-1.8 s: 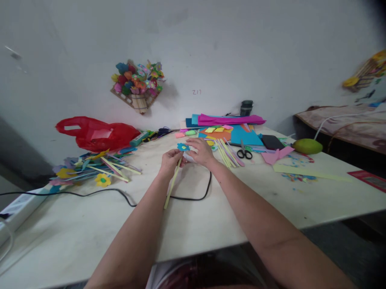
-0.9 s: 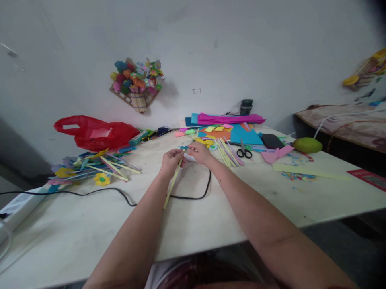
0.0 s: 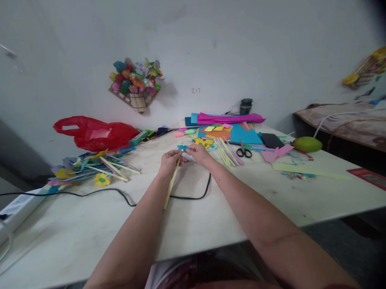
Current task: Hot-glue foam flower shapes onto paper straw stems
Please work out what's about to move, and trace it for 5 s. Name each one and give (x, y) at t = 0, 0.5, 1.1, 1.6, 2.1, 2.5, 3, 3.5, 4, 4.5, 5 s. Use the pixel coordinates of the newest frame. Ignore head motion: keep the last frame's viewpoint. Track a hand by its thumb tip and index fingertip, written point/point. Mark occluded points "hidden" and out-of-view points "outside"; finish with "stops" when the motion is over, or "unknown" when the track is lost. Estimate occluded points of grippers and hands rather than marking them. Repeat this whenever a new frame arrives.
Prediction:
right hand: (186, 150)/(186, 155) (185, 152)/(184, 156) (187, 150)/(182, 143) (187, 149)/(183, 149) (188, 149)/(184, 145) (188, 150)/(184, 147) (188, 150)/(186, 150) (187, 153)/(185, 140) (192, 145)/(191, 145) (181, 149)/(182, 154) (183, 148)/(184, 152)

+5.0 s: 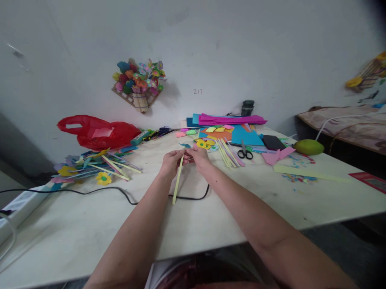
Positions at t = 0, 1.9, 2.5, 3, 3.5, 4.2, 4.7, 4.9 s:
blue foam flower: (185, 145) (180, 146) (182, 145) (183, 146) (177, 143) (181, 141) (184, 142) (184, 141)
left hand: (186, 151)/(186, 154) (181, 150)/(180, 153) (183, 151)/(181, 153) (184, 151)/(183, 153) (179, 149)/(178, 151) (182, 148)/(181, 150) stops

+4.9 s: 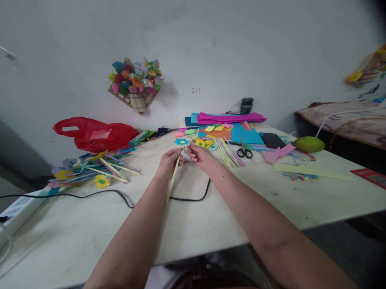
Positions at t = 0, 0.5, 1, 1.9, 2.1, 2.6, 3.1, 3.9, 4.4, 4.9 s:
pale yellow paper straw: (174, 174) (173, 174) (172, 174) (171, 172) (171, 172) (170, 171) (168, 169) (166, 146) (114, 154) hidden
blue foam flower: (182, 141) (182, 142) (178, 142) (170, 141) (167, 142) (164, 141) (154, 142) (161, 121) (96, 140) hidden
white hot glue gun: (187, 157) (187, 157) (187, 157) (187, 157) (187, 157) (187, 157) (187, 157) (187, 157) (172, 163) (171, 162)
left hand: (183, 150)/(182, 151) (182, 150)/(181, 151) (180, 149)/(178, 152) (172, 147)/(172, 149) (170, 147)/(170, 149) (167, 145)/(167, 149) (159, 145)/(159, 150) (167, 147)/(167, 149) (120, 159)/(123, 159) unknown
right hand: (190, 144)/(189, 147) (192, 144)/(192, 148) (191, 143)/(191, 146) (178, 159)/(181, 161) (189, 145)/(191, 148) (179, 162)/(185, 161) (177, 186)/(180, 184) (177, 160)/(182, 163) (179, 160)/(183, 163) (180, 156)/(184, 160)

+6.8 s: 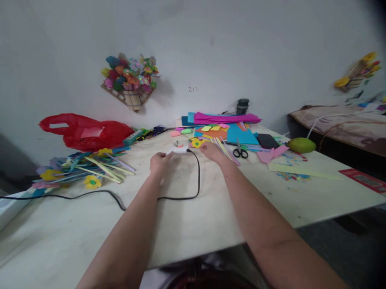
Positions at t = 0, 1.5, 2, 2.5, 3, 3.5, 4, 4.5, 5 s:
white hot glue gun: (179, 149) (179, 146) (180, 146) (178, 145) (174, 143) (178, 149) (181, 154) stops
bunch of pastel paper straws: (222, 148) (220, 143) (223, 142) (213, 139) stops
right hand: (200, 149)/(199, 150) (222, 153)/(225, 148) (227, 146)/(227, 147) (211, 140)/(212, 138) (176, 172)/(176, 162) (218, 146)/(221, 145) (215, 144)/(215, 145) stops

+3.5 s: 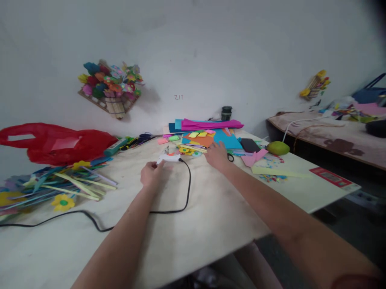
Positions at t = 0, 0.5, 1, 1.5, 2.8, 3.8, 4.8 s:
pale yellow paper straw: hidden hidden hidden hidden (179, 142) (160, 162) (174, 175)
right hand: (205, 153)/(207, 151) (202, 150)/(202, 151) (203, 152)/(201, 149) (205, 152)/(203, 151) (186, 151)/(185, 153) (204, 154)/(206, 155) (219, 166)/(217, 157)

